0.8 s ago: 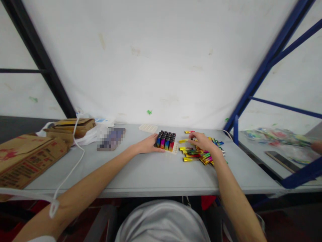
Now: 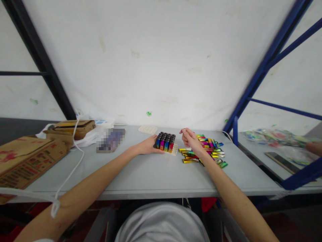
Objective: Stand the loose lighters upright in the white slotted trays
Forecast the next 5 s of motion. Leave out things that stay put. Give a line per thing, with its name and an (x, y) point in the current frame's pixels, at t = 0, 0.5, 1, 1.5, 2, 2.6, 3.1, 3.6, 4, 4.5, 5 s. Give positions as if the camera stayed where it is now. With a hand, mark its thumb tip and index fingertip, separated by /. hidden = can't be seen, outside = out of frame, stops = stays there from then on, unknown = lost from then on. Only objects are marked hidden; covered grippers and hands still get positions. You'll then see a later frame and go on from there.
silver and gold lighter: (183, 133) (183, 137) (181, 138) (179, 139) stops
green and gold lighter: hidden hidden hidden hidden hidden hidden hidden hidden hidden (197, 149) (191, 138)
right hand: (182, 130)/(181, 135) (179, 137)/(185, 143) unknown

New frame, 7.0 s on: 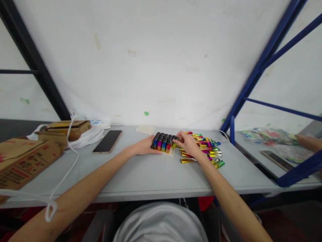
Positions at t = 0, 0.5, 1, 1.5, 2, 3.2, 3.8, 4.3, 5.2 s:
red and gold lighter: hidden hidden (193, 137) (187, 135) (184, 135) (184, 137) (177, 141) (174, 144) (174, 145)
right hand: (172, 140)/(177, 140) (182, 132)/(183, 138) (190, 137)/(189, 139) (186, 137)/(186, 135) (182, 133)/(180, 133) (178, 135)/(184, 142) (176, 136)/(176, 138) (173, 141)/(174, 140) (174, 141)/(175, 139)

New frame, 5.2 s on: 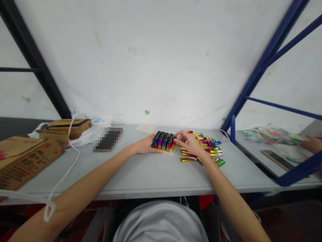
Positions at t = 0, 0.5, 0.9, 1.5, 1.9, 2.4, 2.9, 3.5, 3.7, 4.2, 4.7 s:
blue and gold lighter: hidden hidden hidden hidden hidden (188, 149) (189, 135) (187, 136) (186, 137) (184, 135) (176, 146)
right hand: (175, 140)/(175, 138) (195, 135)/(194, 133) (190, 137)/(186, 132) (182, 145)/(182, 146) (181, 144)/(182, 144) (185, 152)/(186, 151) (182, 135)/(184, 137) (179, 133)/(186, 141) (180, 137)/(185, 143) (179, 133)/(179, 139) (175, 140)/(176, 139)

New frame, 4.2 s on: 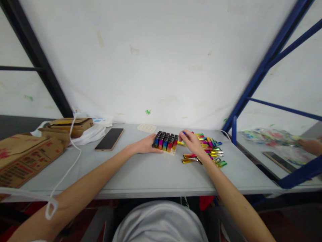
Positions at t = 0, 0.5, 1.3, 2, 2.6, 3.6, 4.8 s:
blue and gold lighter: (185, 135) (177, 146) (174, 146) (174, 146) (174, 146) (174, 146) hidden
silver and gold lighter: (181, 143) (182, 143) (182, 143) (187, 135) (186, 134) (182, 139) (174, 147)
right hand: (180, 133)/(179, 139) (175, 140)/(176, 139) (180, 143)/(183, 145) (185, 136)/(187, 135) (186, 128)/(182, 133) (181, 132)/(179, 141) (179, 137)/(179, 138)

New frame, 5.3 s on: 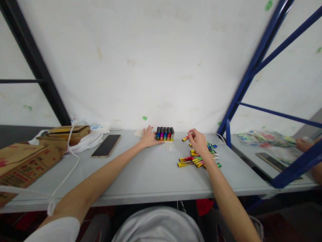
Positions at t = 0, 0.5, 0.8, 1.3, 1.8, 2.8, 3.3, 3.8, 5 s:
white slotted tray, mostly empty: (141, 133) (144, 138) (166, 152) (166, 150) (167, 148) (166, 150) stops
crimson and gold lighter: (186, 138) (185, 140) (181, 142) (182, 134) (176, 137) (174, 140) (167, 143) (161, 143) (160, 141)
left hand: (164, 143)/(158, 134) (148, 143)/(143, 138) (156, 156)/(160, 152) (159, 157)/(158, 146) (162, 157)/(160, 146) stops
right hand: (188, 133)/(187, 134) (186, 140)/(183, 137) (183, 142)/(180, 140) (179, 134)/(179, 134) (173, 132)/(172, 137) (170, 137)/(173, 145) (166, 138)/(168, 144) (163, 140)/(166, 145) (189, 140)/(190, 139)

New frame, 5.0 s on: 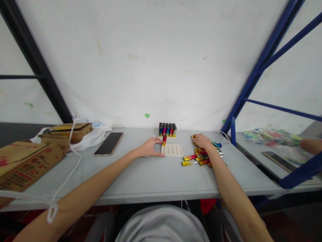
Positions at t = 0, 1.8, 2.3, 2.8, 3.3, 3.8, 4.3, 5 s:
green and gold lighter: (195, 138) (179, 136) (179, 139) (171, 144) (167, 144) (164, 141) stops
red and gold lighter: hidden (192, 142) (192, 142) (192, 142) (192, 142) (192, 142) (187, 141) (182, 133)
right hand: (192, 138)/(193, 137) (174, 134)/(177, 142) (174, 138)/(179, 144) (170, 138)/(174, 145) (166, 142)/(168, 146) (171, 137)/(172, 141) (186, 143)/(185, 142) (178, 134)/(182, 132)

